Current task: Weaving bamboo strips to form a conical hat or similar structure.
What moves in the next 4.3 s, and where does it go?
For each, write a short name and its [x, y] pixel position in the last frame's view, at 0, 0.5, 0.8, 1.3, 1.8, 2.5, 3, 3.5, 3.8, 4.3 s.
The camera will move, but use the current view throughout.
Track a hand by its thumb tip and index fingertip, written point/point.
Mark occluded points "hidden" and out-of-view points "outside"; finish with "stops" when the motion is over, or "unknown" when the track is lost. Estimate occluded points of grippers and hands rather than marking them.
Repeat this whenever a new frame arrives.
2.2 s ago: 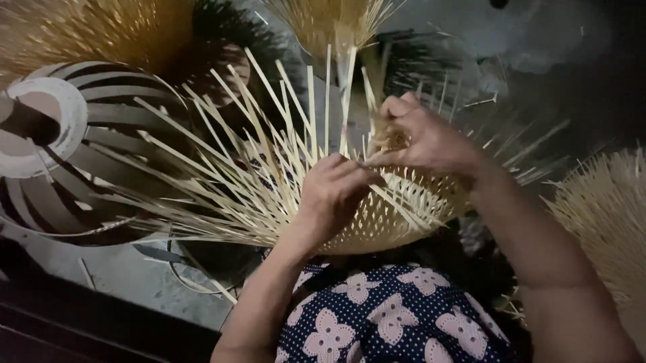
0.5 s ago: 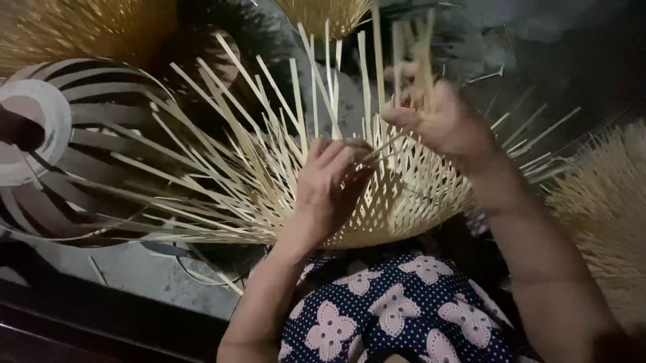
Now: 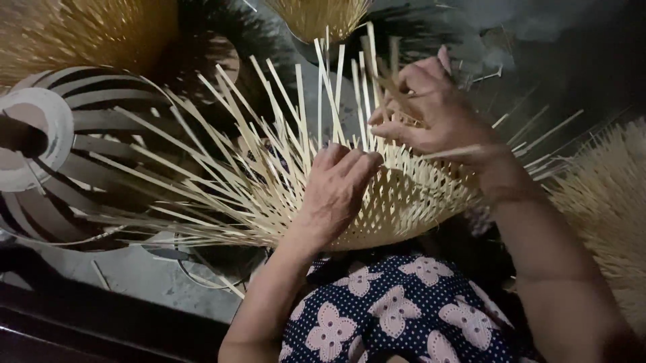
partly woven bamboo basket: [361, 192] [362, 190] [357, 190] [356, 188] [357, 187] [355, 188] [354, 187] [349, 185] [352, 187] [355, 186]
left hand: [367, 170]/[375, 159] [368, 163]/[376, 158] [366, 158]/[358, 156] [364, 163]/[369, 162] [381, 171]/[380, 169] [370, 156]/[368, 150] [377, 164]/[377, 164] [345, 173]/[327, 132] [352, 172]/[345, 166] [363, 165]/[359, 159]
right hand: [378, 133]/[388, 112] [375, 132]/[379, 129] [387, 129]/[386, 124] [376, 111]/[399, 94] [369, 140]/[390, 103] [387, 134]/[392, 113] [375, 127]/[389, 115] [387, 123]/[398, 87] [377, 130]/[385, 117] [371, 123]/[389, 114]

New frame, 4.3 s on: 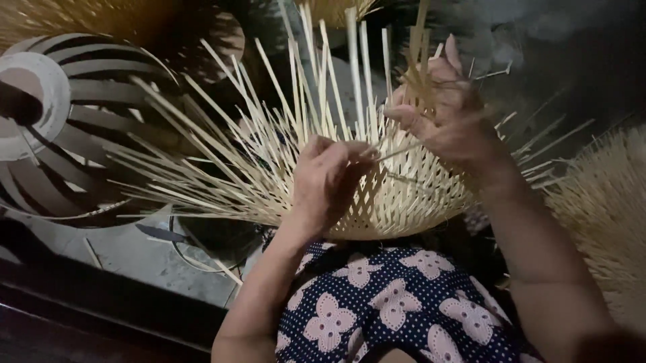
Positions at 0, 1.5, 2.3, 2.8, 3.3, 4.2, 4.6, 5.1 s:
partly woven bamboo basket: [363, 182] [364, 182] [363, 174] [358, 176] [360, 179] [362, 167] stops
left hand: [373, 160]/[369, 154] [375, 163]/[375, 155] [371, 161]/[368, 157] [382, 167]/[379, 164] [391, 180]/[388, 165] [364, 155]/[361, 134] [356, 166]/[338, 131] [345, 165]/[340, 158]
right hand: [384, 118]/[402, 110] [382, 122]/[387, 107] [379, 117]/[384, 105] [383, 113]/[403, 54] [365, 139]/[369, 120] [383, 113]/[387, 107] [389, 99]/[404, 90] [393, 99]/[403, 101]

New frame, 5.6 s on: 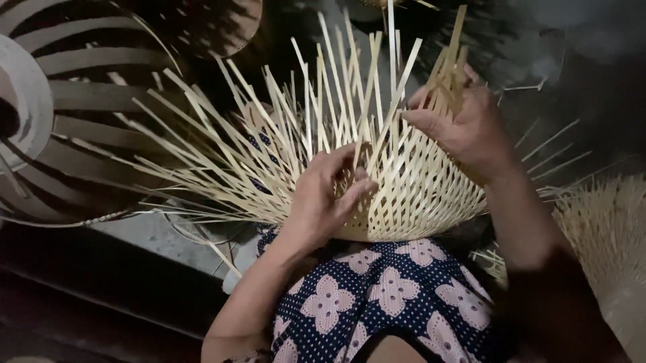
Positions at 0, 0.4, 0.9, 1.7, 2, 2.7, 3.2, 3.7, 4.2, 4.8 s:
left hand: [373, 186]/[360, 149] [373, 177]/[366, 173] [369, 179]/[354, 178] [375, 175]/[370, 171] [377, 183]/[372, 176] [344, 168]/[333, 135] [365, 179]/[362, 146] [371, 185]/[372, 183] [383, 192]/[374, 191] [388, 192]/[377, 191]
right hand: [407, 114]/[416, 113] [399, 122]/[421, 94] [400, 135]/[398, 114] [397, 157]/[411, 131] [394, 125]/[405, 115] [411, 117]/[429, 121] [408, 121]/[426, 118] [401, 119]/[433, 70] [387, 142]/[396, 130] [394, 155]/[407, 127]

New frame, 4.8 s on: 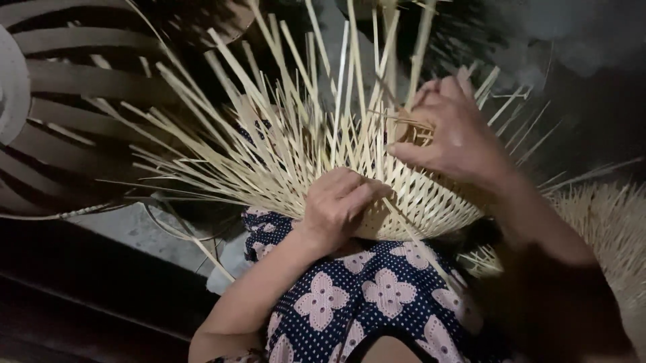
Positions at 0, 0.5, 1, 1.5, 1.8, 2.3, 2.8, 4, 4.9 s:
left hand: [389, 195]/[379, 193] [395, 199]/[381, 198] [384, 183]/[375, 176] [386, 190]/[376, 175] [384, 194]/[380, 178] [380, 178]/[366, 166] [346, 168]/[347, 132] [383, 181]/[380, 175] [373, 171]/[372, 167]
right hand: [394, 158]/[407, 131] [377, 166]/[391, 147] [402, 165]/[400, 151] [403, 120]/[422, 114] [400, 121]/[428, 119] [399, 126]/[423, 128] [404, 131]/[425, 127] [396, 144]/[417, 121] [401, 145]/[412, 130]

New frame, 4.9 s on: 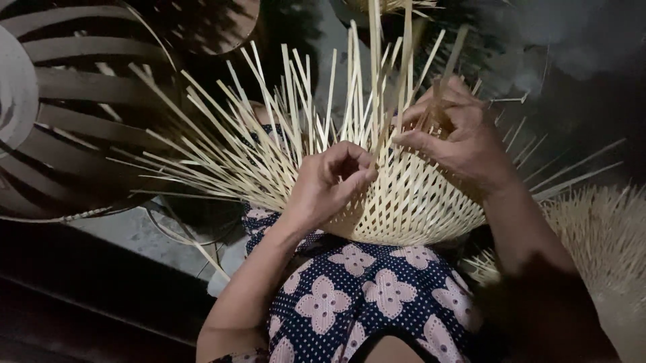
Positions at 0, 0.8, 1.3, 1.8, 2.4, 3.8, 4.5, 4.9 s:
partly woven bamboo basket: [365, 184] [364, 179] [368, 181] [365, 179] [358, 175] [362, 170] [366, 167] [363, 165]
left hand: [369, 173]/[369, 169] [373, 173]/[363, 150] [378, 180]/[365, 173] [380, 179]/[373, 176] [377, 172]/[371, 167] [374, 174]/[367, 182] [368, 226]/[366, 194] [373, 224]/[373, 186]
right hand: [396, 147]/[406, 132] [398, 118]/[415, 122] [396, 131]/[408, 105] [385, 147]/[391, 133] [390, 119]/[403, 104] [394, 115]/[412, 106] [409, 108]/[423, 97] [411, 109]/[421, 88]

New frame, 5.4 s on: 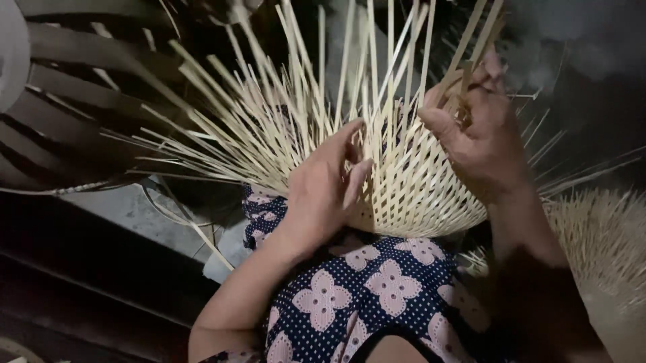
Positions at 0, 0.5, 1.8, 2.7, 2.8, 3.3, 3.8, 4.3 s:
left hand: [367, 162]/[356, 120] [378, 161]/[368, 135] [391, 173]/[387, 171] [387, 172]/[384, 173] [388, 171]/[385, 169] [390, 165]/[380, 167] [392, 168]/[390, 168] [384, 148]/[377, 142]
right hand: [418, 111]/[431, 95] [416, 120]/[427, 101] [398, 118]/[416, 98] [408, 113]/[418, 105] [402, 110]/[419, 90] [402, 111]/[406, 69] [397, 126]/[400, 120] [400, 135]/[403, 118]

